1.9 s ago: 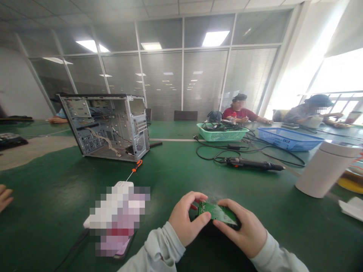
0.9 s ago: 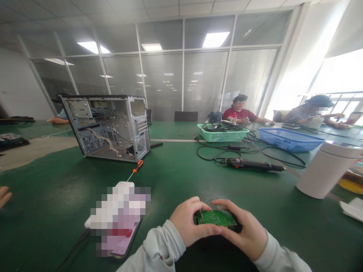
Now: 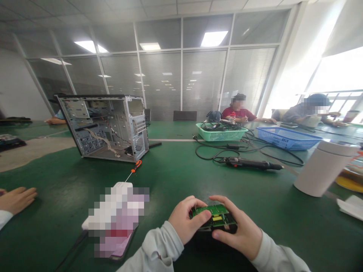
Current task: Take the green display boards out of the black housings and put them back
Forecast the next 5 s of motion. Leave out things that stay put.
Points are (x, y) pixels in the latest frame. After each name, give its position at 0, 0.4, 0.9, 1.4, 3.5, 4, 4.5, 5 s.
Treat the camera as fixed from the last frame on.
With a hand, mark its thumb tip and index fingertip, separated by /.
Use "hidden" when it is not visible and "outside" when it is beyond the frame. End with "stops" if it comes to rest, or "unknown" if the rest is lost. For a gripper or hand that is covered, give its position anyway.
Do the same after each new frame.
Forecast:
green circuit board with display: (212, 214) (212, 214) (212, 215) (208, 210) (185, 188) (187, 190) (191, 189) (206, 208)
left hand: (210, 211)/(208, 212) (212, 212)/(208, 214) (211, 212)/(208, 214) (204, 202)/(205, 209) (183, 189)/(194, 190) (182, 189)/(196, 192) (185, 187)/(193, 193) (202, 215)/(204, 201)
right hand: (213, 231)/(211, 199) (214, 230)/(211, 199) (213, 230)/(210, 201) (213, 227)/(217, 189) unknown

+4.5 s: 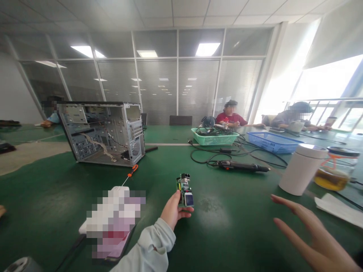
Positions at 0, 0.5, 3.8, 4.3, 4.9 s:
green circuit board with display: (186, 191) (199, 208) hidden hidden (231, 221)
left hand: (181, 189)/(188, 195) (196, 215)/(198, 201) (191, 201)/(197, 206) (192, 202)/(198, 208) (189, 201)/(197, 204)
right hand: (278, 219)/(276, 199) (201, 214)/(197, 196) unknown

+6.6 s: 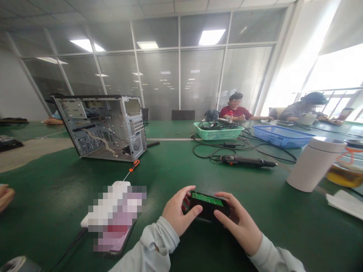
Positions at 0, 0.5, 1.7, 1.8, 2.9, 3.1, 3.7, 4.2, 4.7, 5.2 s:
green circuit board with display: (207, 199) (207, 201) (213, 210) (213, 210) (201, 212) (195, 206) (185, 197) stops
black plastic housing: (208, 209) (218, 206) (215, 216) (215, 217) (216, 244) (217, 236) (219, 211) (218, 209) (219, 207) (243, 204)
left hand: (200, 207)/(197, 190) (189, 194)/(198, 197) (206, 219)/(204, 204) (206, 217)/(204, 204) (204, 214)/(206, 206) (192, 194)/(200, 200) (178, 184)/(194, 189) stops
right hand: (216, 210)/(217, 198) (224, 201)/(222, 216) (215, 218)/(215, 202) (215, 217)/(215, 201) (216, 220)/(210, 210) (221, 213)/(216, 216) (227, 207)/(211, 212) (219, 224)/(214, 202) (226, 216)/(221, 200) (255, 204)/(239, 205)

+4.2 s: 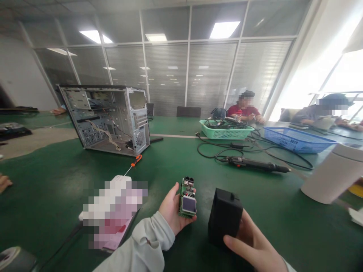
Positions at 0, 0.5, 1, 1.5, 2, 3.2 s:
green circuit board with display: (188, 197) (188, 199) (188, 198) (189, 198) (184, 198) (216, 207)
black plastic housing: (225, 218) (226, 215) (252, 214) (324, 246) outside outside
left hand: (180, 184)/(196, 191) (181, 184)/(196, 190) (182, 184)/(197, 190) (185, 190)/(197, 189) (184, 194)/(197, 190) (209, 215)/(204, 196)
right hand: (226, 235)/(220, 208) (233, 226)/(228, 207) (269, 216)/(248, 214) unknown

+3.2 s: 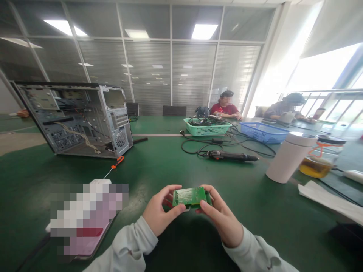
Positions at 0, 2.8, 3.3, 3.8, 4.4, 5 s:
green circuit board with display: (191, 197) hidden hidden (295, 219) (179, 203) (177, 204)
black plastic housing: (348, 236) (348, 236) (317, 229) (295, 223) (181, 209) (191, 201)
left hand: (184, 206)/(182, 189) (179, 211)/(186, 206) (179, 212)/(186, 207) (179, 211)/(185, 206) (160, 184)/(167, 184) (179, 202)/(179, 186)

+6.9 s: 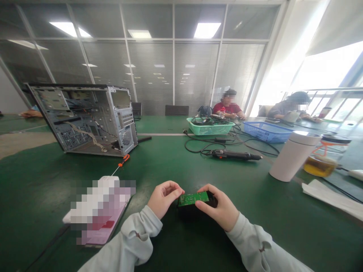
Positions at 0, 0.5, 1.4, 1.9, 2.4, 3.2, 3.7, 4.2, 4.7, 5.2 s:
green circuit board with display: (193, 199) (196, 196) (193, 201) (173, 185) (173, 185) (174, 185) (173, 185) (174, 178) (189, 193) (191, 204)
black plastic housing: (197, 209) (196, 210) (193, 221) (202, 201) (202, 191) (209, 194) (353, 239) stops
left hand: (185, 190)/(181, 191) (187, 196)/(183, 196) (189, 197)/(187, 206) (169, 179)/(176, 189) (170, 178)/(178, 187) (170, 178)/(175, 190) (168, 177)/(183, 188) (169, 179)/(178, 177) (189, 201)/(188, 189) (192, 209)/(191, 196)
right hand: (196, 202)/(199, 197) (197, 199)/(200, 195) (193, 206)/(192, 196) (202, 184)/(189, 200) (207, 184)/(196, 206) (213, 204)/(216, 191) unknown

